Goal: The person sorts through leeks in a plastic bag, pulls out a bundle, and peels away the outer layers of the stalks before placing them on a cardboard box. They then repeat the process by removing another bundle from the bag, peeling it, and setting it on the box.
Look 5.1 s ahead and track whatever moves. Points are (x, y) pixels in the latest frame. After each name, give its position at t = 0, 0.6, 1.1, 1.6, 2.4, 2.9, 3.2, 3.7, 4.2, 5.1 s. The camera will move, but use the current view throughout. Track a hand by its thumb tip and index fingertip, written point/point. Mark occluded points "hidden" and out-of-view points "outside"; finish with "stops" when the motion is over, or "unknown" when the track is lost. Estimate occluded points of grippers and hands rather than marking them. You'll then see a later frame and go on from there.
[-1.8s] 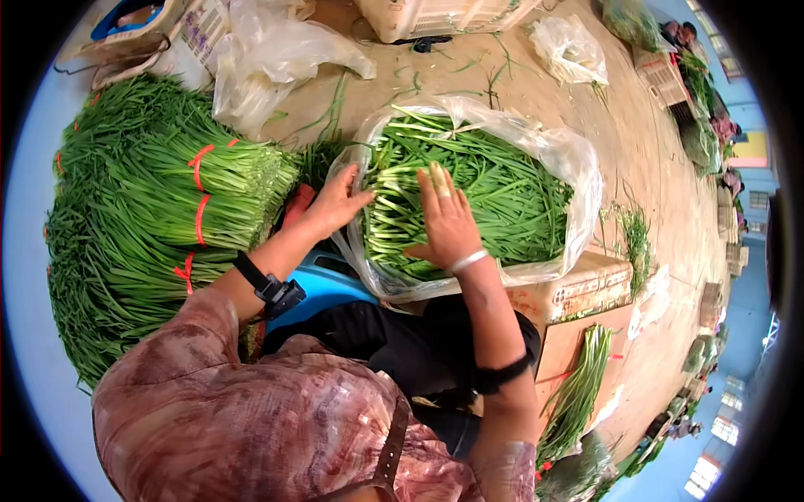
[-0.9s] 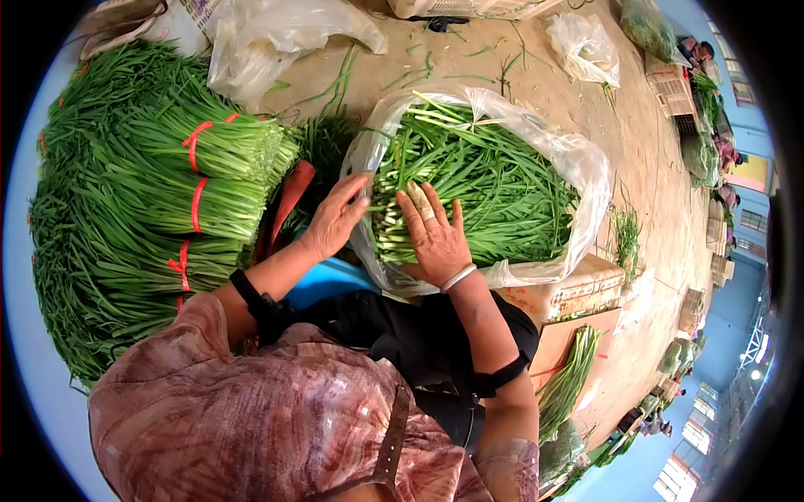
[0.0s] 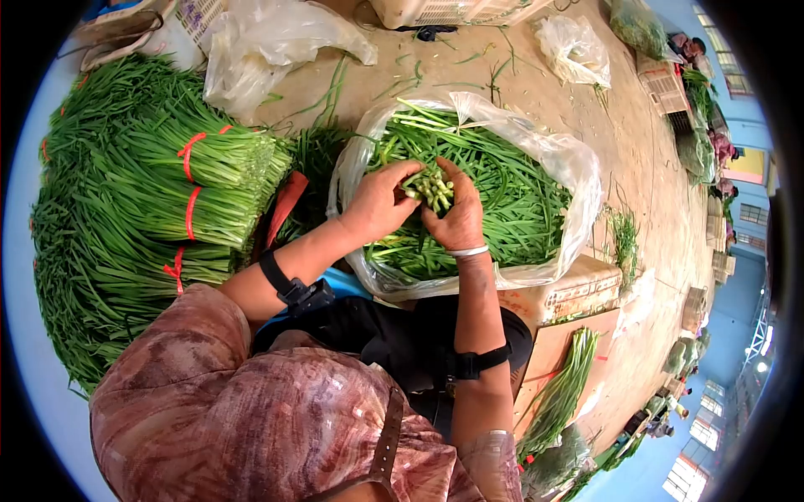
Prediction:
bunch of green leeks: (433, 191) (451, 204) (534, 259) (594, 373) (512, 440) (467, 437) (473, 444) (471, 446) (466, 447) (463, 449)
left hand: (411, 197)/(420, 160) (407, 158)/(416, 120) (412, 196)/(424, 171) (426, 198)/(441, 165) (528, 407)/(487, 449) (451, 440)/(446, 435) (455, 444)/(448, 438) (443, 437)/(443, 432) (442, 436)/(447, 431) (447, 427)/(456, 429)
right hand: (431, 199)/(442, 157) (433, 206)/(444, 179) (574, 272)/(597, 260) (649, 429)/(666, 416) (560, 462)/(567, 455) (488, 474)/(490, 463) (480, 480)/(485, 475) (490, 481)/(484, 472) (490, 480)/(493, 478) (492, 480)/(489, 477)

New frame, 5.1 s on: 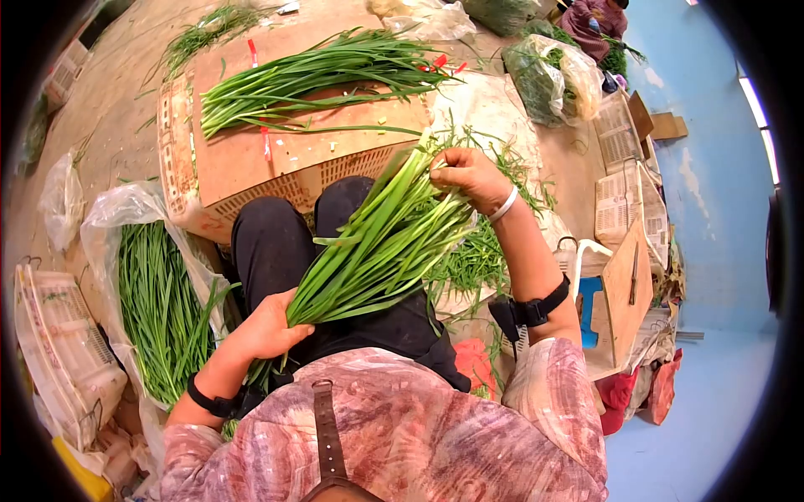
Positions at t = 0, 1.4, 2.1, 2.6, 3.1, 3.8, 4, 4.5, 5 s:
bunch of green leeks: (367, 255) (358, 258) (353, 257) (349, 257) (350, 259) (348, 257) (352, 259) stops
left hand: (312, 322)/(320, 298) (310, 331)/(315, 316) (307, 328)/(313, 311) (305, 330)/(310, 316) (302, 338)/(308, 313) (308, 333)/(307, 324) (311, 333)/(309, 322) (312, 333)/(317, 315) (313, 335)/(319, 316)
right hand: (432, 171)/(432, 171) (496, 154)/(507, 140) (444, 162)/(444, 160) (441, 135)/(442, 141) (434, 159)/(421, 174) (451, 147)/(446, 152) (424, 159)/(418, 166) (429, 165)/(421, 165) (400, 146)/(397, 142)

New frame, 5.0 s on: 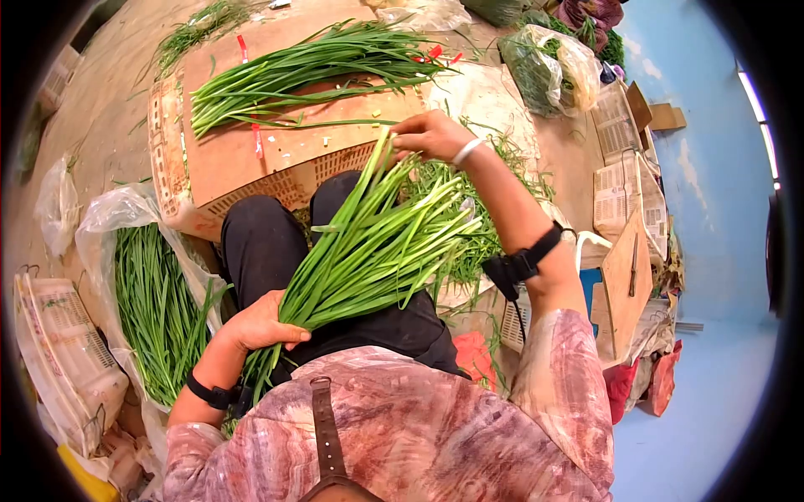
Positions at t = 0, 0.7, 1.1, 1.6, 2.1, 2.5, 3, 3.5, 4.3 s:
bunch of green leeks: (353, 257) (346, 261) (328, 257) (330, 257) (331, 257) (329, 262) (326, 255) stops
left hand: (310, 336)/(316, 316) (301, 338)/(309, 318) (294, 328)/(299, 313) (299, 330)/(302, 317) (299, 331)/(303, 318) (295, 334)/(302, 320) (294, 328)/(303, 317) (295, 328)/(303, 316) (296, 322)/(304, 315)
right hand: (394, 140)/(392, 135) (455, 163)/(448, 156) (431, 212)/(417, 185) (434, 178)/(430, 180) (558, 159)/(575, 158) (448, 189)/(444, 173) (557, 156)/(563, 146) (424, 216)/(422, 192) (417, 198)/(428, 169)

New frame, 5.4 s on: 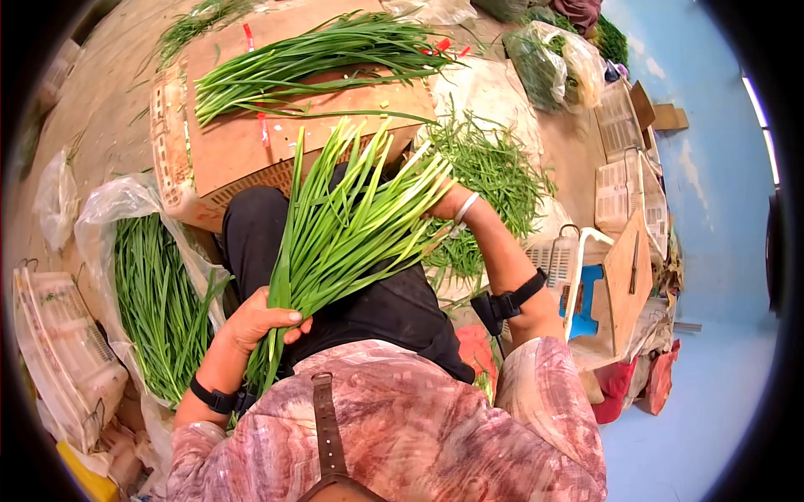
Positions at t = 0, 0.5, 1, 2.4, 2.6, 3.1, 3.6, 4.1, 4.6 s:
right hand: (413, 210)/(398, 191) (448, 149)/(444, 142) (455, 177)/(455, 174) (478, 188)/(479, 179) (491, 177)/(489, 174) (389, 131)/(382, 123) (435, 139)/(435, 123) (538, 129)/(542, 119) (407, 110)/(408, 103)

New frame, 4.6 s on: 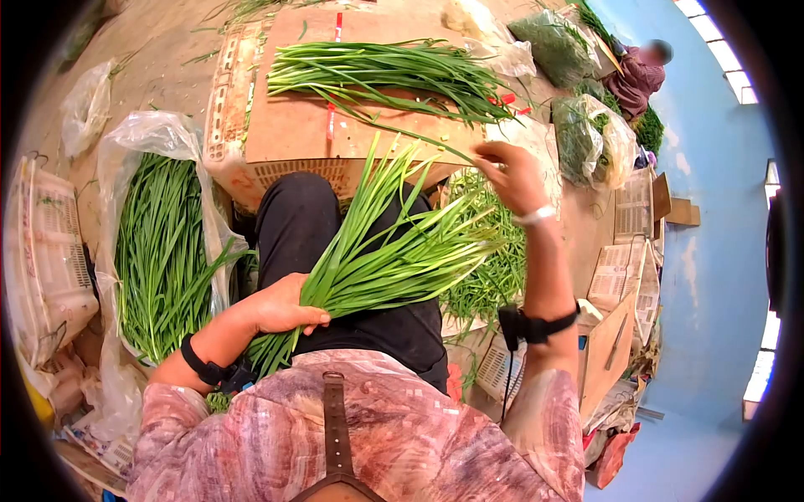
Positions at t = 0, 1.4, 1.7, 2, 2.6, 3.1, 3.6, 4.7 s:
bunch of green leeks: (373, 255) (382, 263) (383, 263) (383, 266) (380, 266) (363, 268) (317, 309) (377, 80)
left hand: (329, 317)/(335, 307) (329, 322)/(340, 305) (329, 320)/(340, 306) (332, 321)/(342, 305) (326, 321)/(334, 309) (316, 323)/(321, 313) (320, 344)/(327, 345) (331, 118)/(402, 114)
right hand: (476, 154)/(476, 147) (567, 185)/(569, 185) (581, 190)/(585, 184) (426, 176)/(413, 162) (470, 243)/(466, 230) (565, 244)/(583, 229) (335, 285)/(319, 266) (397, 18)/(381, 36)

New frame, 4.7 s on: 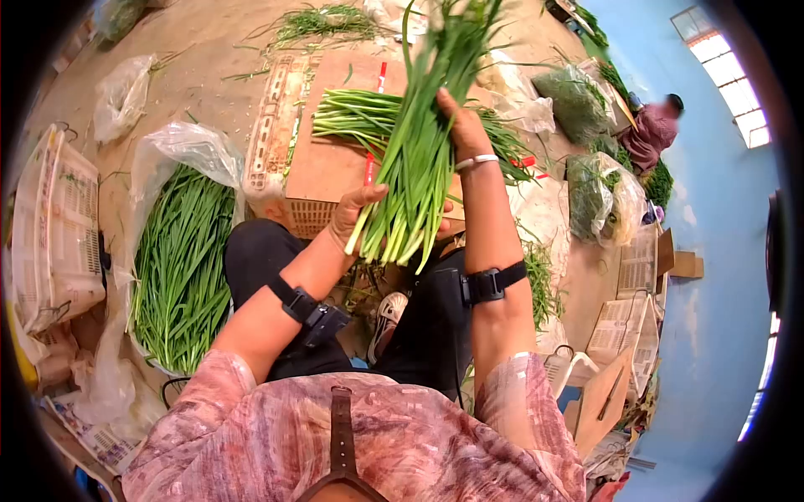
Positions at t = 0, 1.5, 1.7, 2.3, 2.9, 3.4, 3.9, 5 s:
bunch of green leeks: (421, 144) (395, 150) (397, 150) (404, 149) (428, 319) (410, 261) (421, 72) (377, 117)
left hand: (383, 179)/(440, 180) (402, 205)/(417, 206) (407, 207)/(419, 208) (410, 210)/(421, 204) (398, 339)/(395, 339) (391, 235)/(394, 261) (368, 138)/(370, 151) (369, 121)/(377, 142)
right hand: (443, 86)/(425, 98) (402, 214)/(412, 210) (393, 231)/(400, 225) (546, 278)/(557, 270) (411, 354)/(417, 281) (438, 247)/(427, 232) (403, 75)/(398, 61) (377, 114)/(367, 86)

